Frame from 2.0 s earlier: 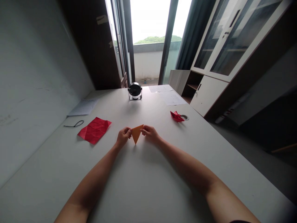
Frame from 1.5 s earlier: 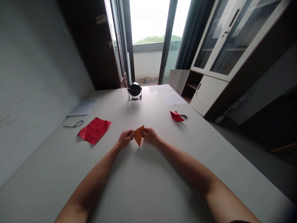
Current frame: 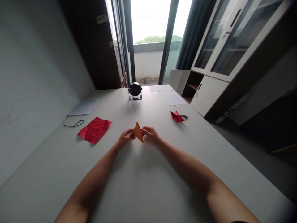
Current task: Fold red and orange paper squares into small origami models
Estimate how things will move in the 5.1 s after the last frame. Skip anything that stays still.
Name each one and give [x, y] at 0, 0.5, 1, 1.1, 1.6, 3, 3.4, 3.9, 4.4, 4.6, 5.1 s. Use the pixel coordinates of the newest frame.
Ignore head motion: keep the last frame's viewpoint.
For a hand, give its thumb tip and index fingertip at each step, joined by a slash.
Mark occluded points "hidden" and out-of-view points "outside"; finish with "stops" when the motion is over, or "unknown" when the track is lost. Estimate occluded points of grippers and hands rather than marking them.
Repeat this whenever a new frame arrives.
orange origami paper: [138, 132] [138, 132] [139, 132] [139, 132] [141, 134] [139, 135] [139, 134] [136, 136] stops

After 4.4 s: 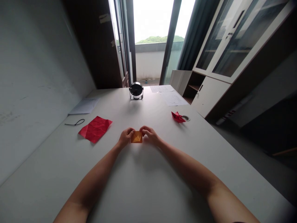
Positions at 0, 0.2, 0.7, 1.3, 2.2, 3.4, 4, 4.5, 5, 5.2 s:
left hand: [135, 131]/[135, 133] [135, 132]/[136, 134] [135, 131]/[135, 133] [132, 129]/[132, 127] [134, 136]/[135, 134] [135, 135]/[138, 133] [136, 137]/[140, 133] [134, 135]/[139, 134] [134, 135]/[135, 136] [134, 135]/[135, 136]

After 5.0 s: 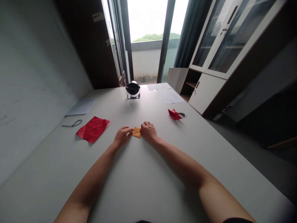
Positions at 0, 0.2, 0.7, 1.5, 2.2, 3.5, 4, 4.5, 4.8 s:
orange origami paper: [137, 133] [136, 133] [136, 134] [135, 130] [135, 131] [133, 134] [134, 128] stops
left hand: [132, 134]/[133, 134] [131, 134]/[132, 135] [131, 134]/[131, 135] [130, 131]/[131, 133] [131, 130]/[132, 130] [129, 129]/[130, 132] [129, 128]/[129, 128] [130, 129]/[130, 128] [133, 131]/[132, 131]

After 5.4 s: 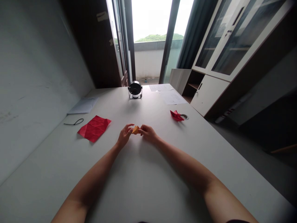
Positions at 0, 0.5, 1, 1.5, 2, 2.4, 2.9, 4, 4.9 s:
left hand: [133, 129]/[134, 125] [135, 130]/[135, 125] [135, 131]/[136, 132] [133, 129]/[134, 134] [132, 128]/[133, 126] [132, 128]/[134, 129] [133, 128]/[135, 133] stops

